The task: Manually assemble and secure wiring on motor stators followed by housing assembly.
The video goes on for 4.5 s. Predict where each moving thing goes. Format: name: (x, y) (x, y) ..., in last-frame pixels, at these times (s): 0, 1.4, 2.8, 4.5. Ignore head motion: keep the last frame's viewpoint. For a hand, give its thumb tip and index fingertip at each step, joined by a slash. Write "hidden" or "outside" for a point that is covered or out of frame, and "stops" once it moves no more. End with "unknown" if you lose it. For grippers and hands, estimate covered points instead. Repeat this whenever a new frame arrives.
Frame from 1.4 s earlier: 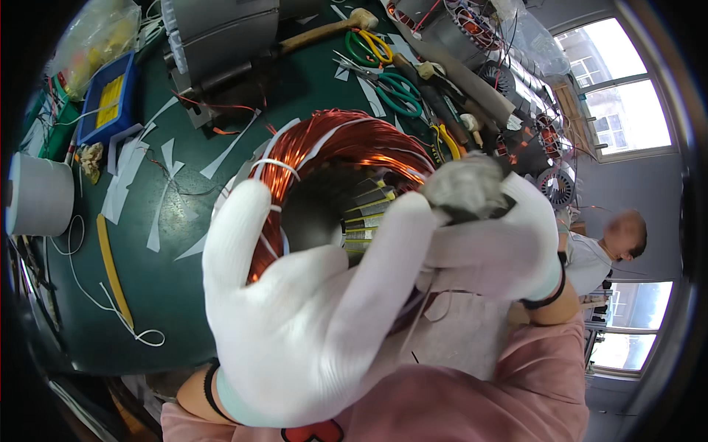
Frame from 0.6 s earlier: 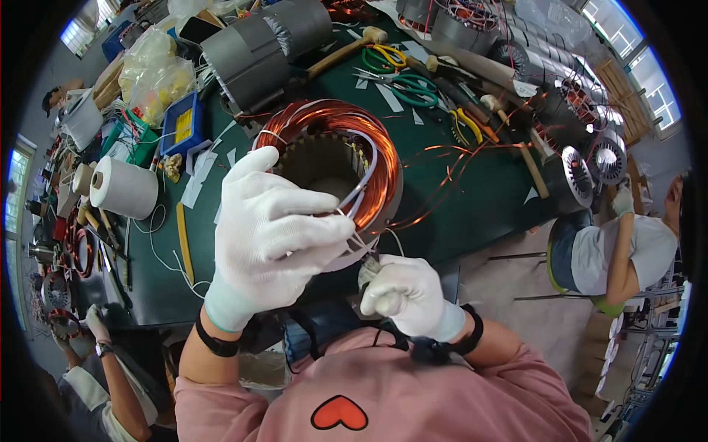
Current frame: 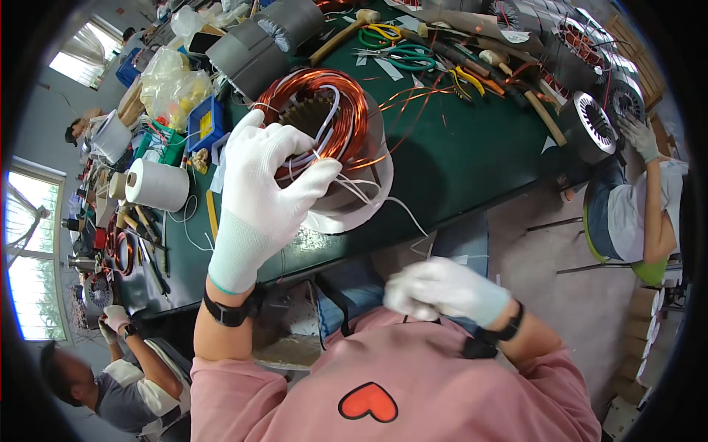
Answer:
white lacing cord: (393, 202) (440, 295) (431, 220) (443, 238)
left hand: (328, 167)/(305, 158) (386, 221)/(389, 166) (183, 18)/(205, 8) (318, 155)/(332, 140)

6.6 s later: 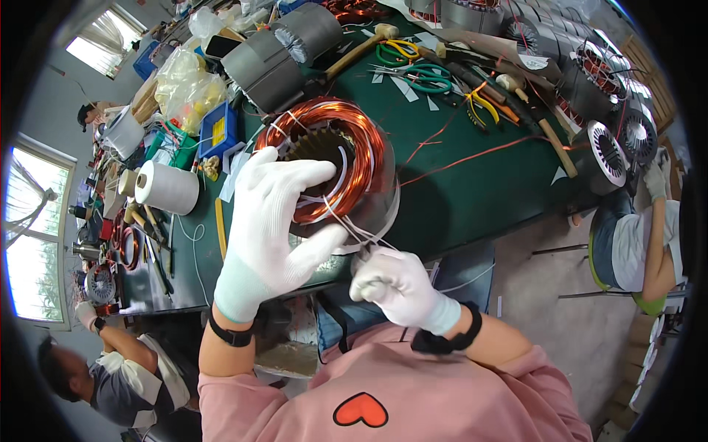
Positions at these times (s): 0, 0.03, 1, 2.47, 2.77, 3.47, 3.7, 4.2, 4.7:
motor stator with copper windings: (330, 168) (331, 167) (336, 161) (336, 169) (336, 169) (317, 165) (324, 158) (324, 169) (315, 162)
white lacing cord: (360, 232) (361, 230) (437, 236) (451, 230) (462, 228) (360, 189) (358, 203) stops
metal lacing needle: hidden hidden (584, 247) hidden hidden (356, 204) (349, 214) (349, 219) (417, 138)
left hand: (335, 219)/(331, 170) (341, 221)/(334, 174) (327, 203)/(309, 179) (329, 202)/(351, 190) (354, 228)/(372, 205) (359, 161)/(324, 157) (387, 172)/(347, 172) (356, 165)/(335, 144) (339, 209)/(345, 182)
right hand: (357, 293)/(358, 295) (348, 288)/(355, 286) (573, 264)/(567, 261) (604, 312)/(610, 299) (591, 335)/(598, 322) (375, 220)/(376, 218) (362, 226)/(362, 220) (371, 235)/(371, 237) (423, 152)/(401, 203)

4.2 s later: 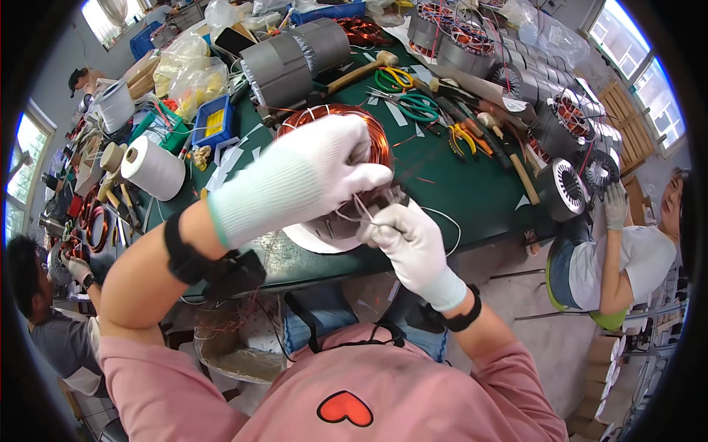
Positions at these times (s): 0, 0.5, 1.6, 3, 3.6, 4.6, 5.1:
motor stator with copper windings: (337, 171) (331, 164) (336, 168) (358, 158) stops
white lacing cord: (363, 212) (369, 205) (366, 270) (379, 269) (499, 219) (408, 264) (422, 275)
metal lacing needle: (352, 218) (432, 156) hidden (470, 316) hidden hidden hidden
left hand: (367, 171)/(351, 151) (343, 208)/(358, 184) (315, 190)/(316, 173) (125, 94)/(141, 42) (378, 32)/(395, 42) (368, 179)/(389, 151) (353, 234)/(380, 221)
right hand: (372, 233)/(367, 236) (433, 166)/(413, 202) (534, 318)/(530, 311) (496, 315)/(486, 316) (375, 316)/(375, 317) (469, 349)/(462, 352) (483, 334)/(466, 334)

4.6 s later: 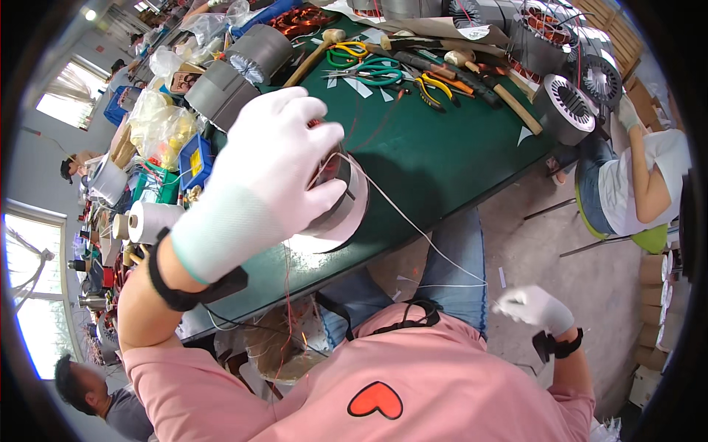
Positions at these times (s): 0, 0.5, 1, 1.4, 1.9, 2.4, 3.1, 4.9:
motor stator with copper windings: (315, 182) (315, 182) (315, 182) (288, 171) (285, 175) (286, 172) (288, 169) (278, 166)
white lacing cord: (420, 234) (393, 262) (393, 260) (388, 245) (347, 243) (300, 218) (293, 221) (433, 213)
metal lacing needle: hidden hidden hidden hidden (391, 261) (316, 211) (296, 224) hidden
left hand: (319, 175)/(329, 139) (321, 235)/(341, 214) (147, 89)/(152, 40) (276, 203)/(276, 171) (260, 228)/(281, 210) (245, 159)/(258, 143) (251, 171)/(260, 148) (341, 228)/(358, 205)
right hand: (506, 309)/(500, 313) (474, 320)/(456, 321) (541, 263)/(525, 280) (501, 236)/(495, 230) (412, 266)/(410, 264) (350, 224)/(336, 211) (328, 245)/(314, 235) (581, 267)/(583, 247)

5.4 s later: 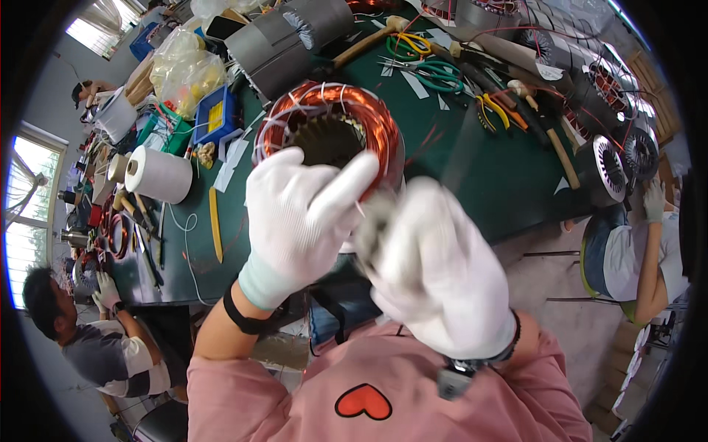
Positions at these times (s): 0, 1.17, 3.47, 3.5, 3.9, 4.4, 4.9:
motor stator with copper windings: (330, 149) (348, 159) (333, 146) (333, 146) (347, 160) (346, 164) (336, 157)
white lacing cord: (361, 210) (412, 282) (388, 199) (391, 202) (368, 212) (445, 266) (360, 241)
metal lacing needle: hidden hidden (465, 101) (470, 119) hidden hidden hidden
left hand: (348, 213)/(379, 169) (331, 211)/(330, 161) (347, 213)/(360, 169) (348, 213)/(360, 170) (355, 210)/(366, 173) (332, 209)/(337, 187) (297, 271)/(314, 266)
right hand: (444, 209)/(391, 258) (486, 314)/(474, 302) (471, 133)/(444, 169) (479, 144)/(455, 181) (361, 268)/(366, 267) (580, 375)/(585, 365) (378, 272)/(364, 263)

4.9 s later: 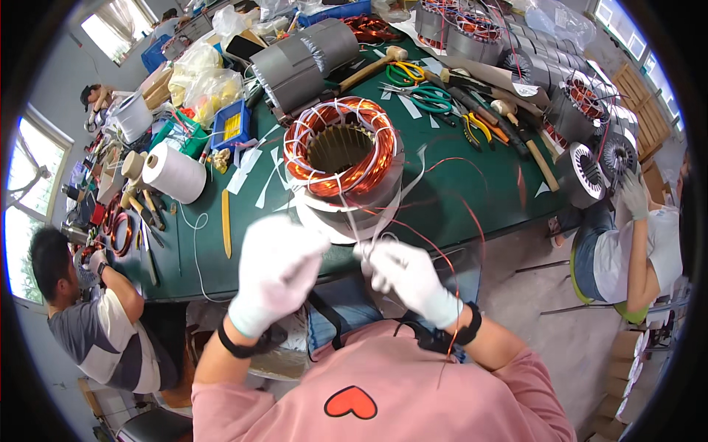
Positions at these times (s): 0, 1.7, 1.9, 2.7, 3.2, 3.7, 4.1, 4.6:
motor stator with copper windings: (343, 158) (357, 158) (343, 159) (344, 158) (338, 160) (336, 167) (364, 170) (352, 165)
white lacing cord: (360, 230) (365, 200) (346, 223) (386, 217) (378, 220) (402, 262) (415, 299) (368, 215)
metal lacing needle: hidden (372, 201) (355, 201) hidden hidden hidden hidden (384, 239)
left hand: (306, 253)/(322, 245) (329, 141)/(339, 129) (304, 145)/(323, 136) (410, 296)/(438, 273) (358, 208)/(358, 183) (340, 196)/(330, 177) (355, 211)/(394, 136) (265, 12)/(283, 5)
right hand: (375, 260)/(362, 254) (389, 218)/(365, 234) (375, 210)/(366, 224) (488, 238)/(481, 229) (388, 241)/(379, 257) (521, 300)/(512, 288) (506, 332)/(497, 331) (387, 271)/(370, 278)

